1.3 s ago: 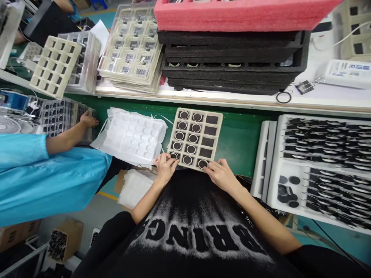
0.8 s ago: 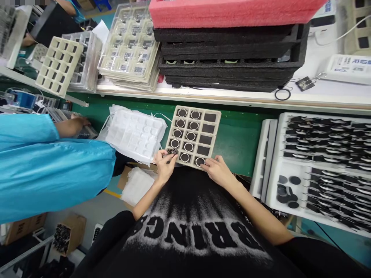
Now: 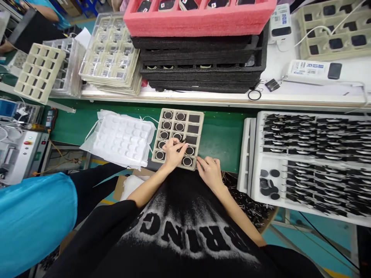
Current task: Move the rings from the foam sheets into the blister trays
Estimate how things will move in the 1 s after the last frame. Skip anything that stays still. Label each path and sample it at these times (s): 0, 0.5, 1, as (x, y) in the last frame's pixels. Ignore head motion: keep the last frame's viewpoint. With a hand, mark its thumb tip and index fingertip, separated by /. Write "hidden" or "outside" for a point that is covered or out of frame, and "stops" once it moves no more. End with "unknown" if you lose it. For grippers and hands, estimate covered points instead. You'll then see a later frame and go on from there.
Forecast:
right hand: (198, 162)/(195, 157) (190, 156)/(188, 155) (197, 160)/(194, 155)

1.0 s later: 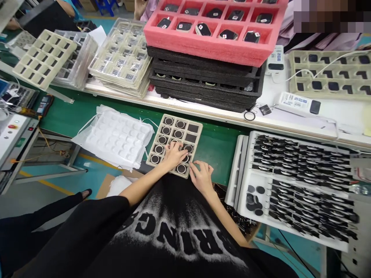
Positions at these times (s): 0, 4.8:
white dimpled foam sheet: (115, 137) outside
left hand: (186, 153)/(187, 152) outside
right hand: (192, 168)/(189, 163) (111, 274)/(115, 269)

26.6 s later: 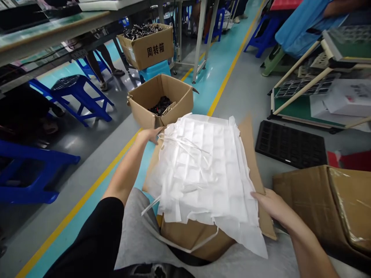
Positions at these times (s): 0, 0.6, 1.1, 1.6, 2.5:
white dimpled foam sheet: (206, 171) (209, 176) (208, 170) (189, 163) (230, 106)
cardboard box of foam sheets: (204, 193) (208, 192) (204, 188) (194, 179) (233, 129)
thin white foam strip: (184, 145) (180, 100) (201, 157) (189, 141) hidden
left hand: (165, 144)/(166, 134) (159, 60)/(161, 70) (229, 176)/(228, 179) (152, 163)/(147, 161) (210, 111)/(208, 104)
right hand: (250, 193)/(248, 191) (254, 194)/(252, 194) (257, 188)/(253, 187) (218, 206)/(229, 190) (233, 140)/(240, 129)

